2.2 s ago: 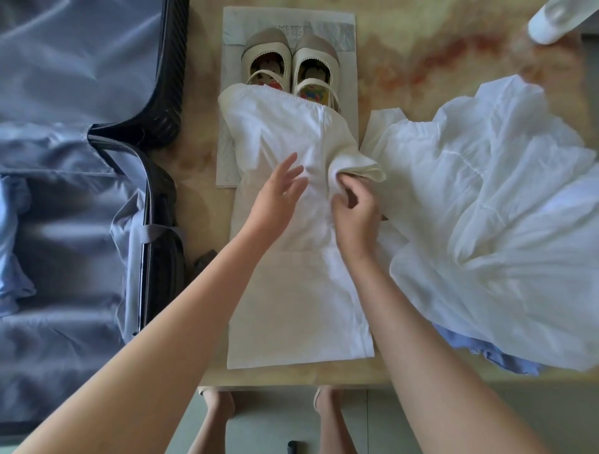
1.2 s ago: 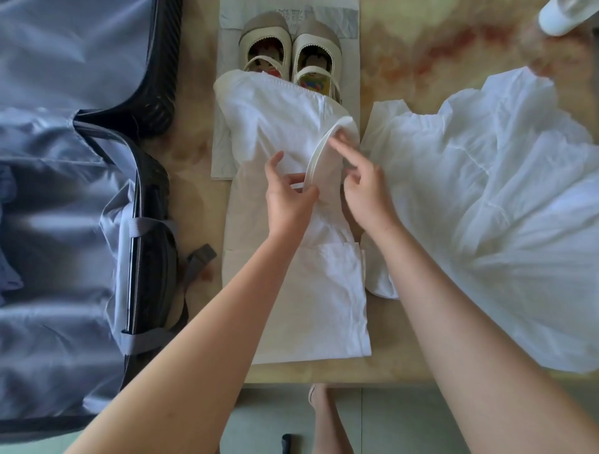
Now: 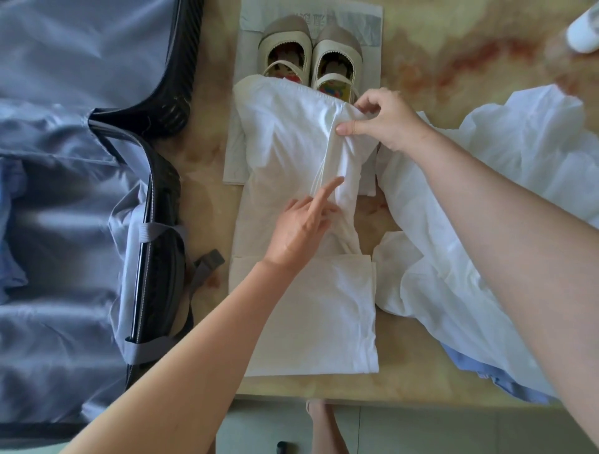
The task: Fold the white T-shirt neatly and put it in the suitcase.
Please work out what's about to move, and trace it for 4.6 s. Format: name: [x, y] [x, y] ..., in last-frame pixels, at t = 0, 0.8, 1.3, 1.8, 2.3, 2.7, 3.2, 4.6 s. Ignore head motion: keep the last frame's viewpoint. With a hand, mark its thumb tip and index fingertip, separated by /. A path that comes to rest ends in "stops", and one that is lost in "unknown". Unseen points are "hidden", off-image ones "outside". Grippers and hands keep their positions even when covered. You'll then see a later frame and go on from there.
white T-shirt: [304, 229] [295, 234] [297, 254] [296, 272] [300, 310] [302, 315] [298, 332] [300, 301]
left hand: [322, 218]/[336, 179] [250, 144]/[211, 92] [260, 167]/[265, 143] [256, 195]/[254, 175] [259, 371]/[274, 364] [260, 398]/[271, 372] [248, 267]/[231, 258] [235, 272]/[231, 258]
right hand: [332, 130]/[349, 118] [315, 142]/[321, 136] [321, 186]/[319, 184] [338, 191]/[334, 181] [362, 341]/[346, 334] [348, 361]/[336, 355] [352, 266]/[361, 266] [357, 319]/[370, 319]

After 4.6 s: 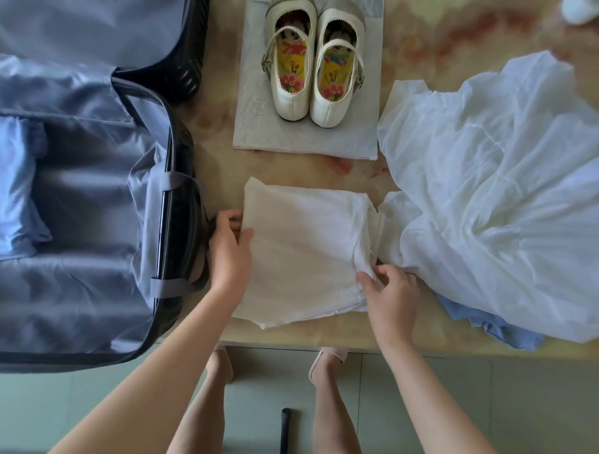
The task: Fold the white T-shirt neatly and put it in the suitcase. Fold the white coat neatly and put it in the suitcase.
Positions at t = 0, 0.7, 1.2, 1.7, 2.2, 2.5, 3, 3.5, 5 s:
white T-shirt: [307, 253] [308, 257] [314, 271] [316, 269] [143, 176] outside [3, 174] [22, 167] [22, 167]
white hooded coat: [496, 201] [496, 201] [496, 201] [496, 201] [496, 201] [496, 201] [496, 201] [496, 201] [462, 206]
left hand: [247, 228]/[242, 215] [259, 262]/[246, 221] [257, 276]/[268, 253] [255, 278]/[264, 243] outside outside outside outside [466, 238]/[439, 230]
right hand: [360, 273]/[371, 273] [358, 272]/[365, 249] [366, 294]/[357, 259] [350, 299]/[351, 246] [117, 219]/[74, 95] outside outside outside [433, 292]/[422, 267]

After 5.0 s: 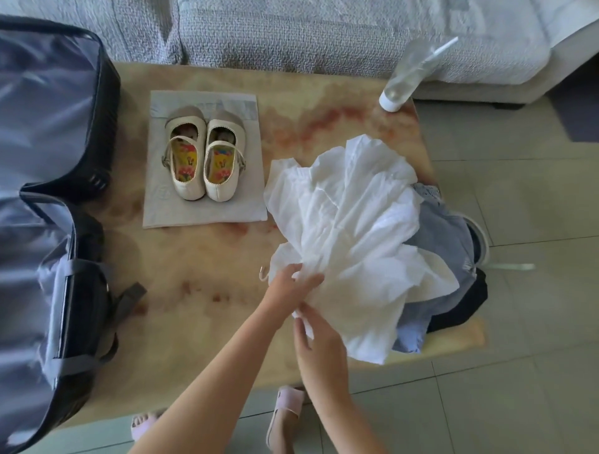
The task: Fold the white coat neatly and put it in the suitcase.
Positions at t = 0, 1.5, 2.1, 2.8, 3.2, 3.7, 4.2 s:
white hooded coat: [354, 243] [298, 247] [296, 256] [269, 239] [274, 239] [283, 240] [284, 246]
left hand: [321, 271]/[309, 267] [157, 244]/[161, 255] [205, 305]/[176, 311] [98, 199]/[92, 174] [207, 275]/[215, 252] [252, 279]/[248, 237] [263, 254]/[261, 256]
right hand: [299, 318]/[290, 299] [267, 287]/[262, 266] [286, 249]/[292, 249] [279, 232]/[267, 208] [305, 282]/[301, 252] [320, 280]/[315, 245] [336, 266]/[336, 269]

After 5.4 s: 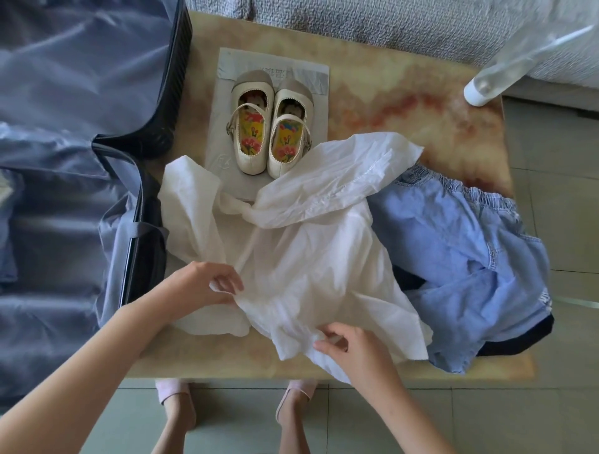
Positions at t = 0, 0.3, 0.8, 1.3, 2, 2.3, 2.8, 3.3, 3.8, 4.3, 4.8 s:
white hooded coat: [304, 262] [298, 262] [299, 257] [292, 244] [282, 237] [281, 239] [294, 232] [313, 244] [313, 244] [284, 244] [286, 249]
left hand: [235, 304]/[243, 294] [258, 236]/[261, 212] [242, 194]/[238, 196] [214, 145]/[212, 167] [188, 154]/[197, 167] [192, 155]/[197, 156] [210, 153]/[186, 124] [318, 170]/[314, 169] [293, 198]/[277, 187] [296, 200]/[301, 196] [280, 241]/[288, 240]
right hand: [311, 341]/[313, 336] [348, 241]/[357, 215] [342, 195]/[344, 201] [352, 155]/[355, 156] [259, 60]/outside [327, 145]/[329, 129] [373, 143]/[378, 148] [345, 177]/[346, 178] [374, 221]/[362, 193] [337, 256]/[340, 256] [363, 263]/[363, 264]

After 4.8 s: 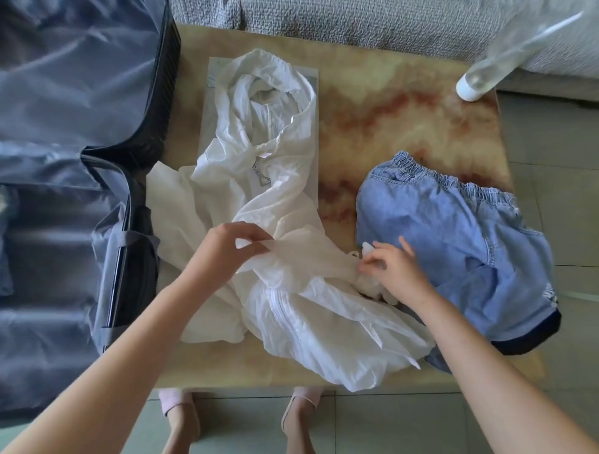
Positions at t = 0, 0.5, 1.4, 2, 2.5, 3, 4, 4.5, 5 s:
white hooded coat: [276, 253] [287, 255] [334, 247] [307, 255] [301, 257] [303, 249] [288, 261] [283, 270] [288, 262]
left hand: [268, 244]/[276, 242] [282, 223]/[294, 223] [334, 233]/[336, 212] [243, 314]/[218, 311] [195, 312]/[190, 293] [257, 320]/[255, 306] [172, 289]/[158, 278] [195, 307]/[153, 256] [234, 366]/[233, 314]
right hand: [358, 264]/[357, 265] [345, 259]/[348, 246] [443, 254]/[450, 245] [416, 301]/[415, 305] [281, 356]/[255, 317] [365, 266]/[341, 253] [303, 294]/[290, 270] [257, 436]/[276, 344] [313, 310]/[307, 300]

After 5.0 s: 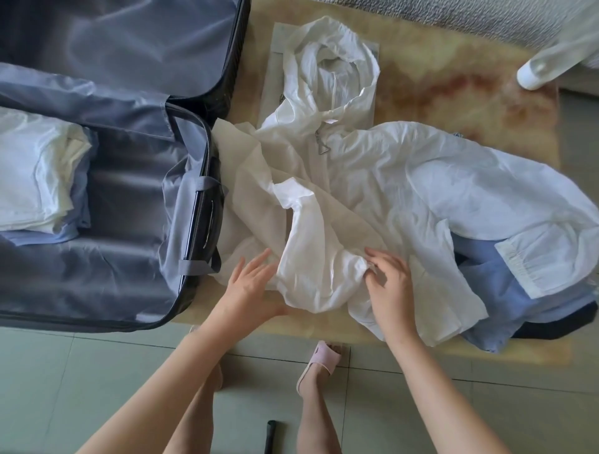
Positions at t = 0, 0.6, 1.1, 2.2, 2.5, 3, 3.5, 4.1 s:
white hooded coat: [351, 220] [347, 225] [346, 228] [357, 227] [357, 230] [355, 237] stops
left hand: [291, 309]/[292, 264] [212, 327]/[214, 343] [220, 310]/[224, 329] [260, 305]/[257, 322] [238, 303]/[250, 305] [227, 309]/[219, 324] [259, 331]/[230, 269] [224, 321]/[251, 310]
right hand: [365, 269]/[360, 260] [309, 357]/[310, 309] [356, 319]/[360, 291] [438, 340]/[473, 328] [449, 329]/[457, 338] [466, 333]/[474, 344] [446, 338]/[447, 328] [470, 332]/[446, 317]

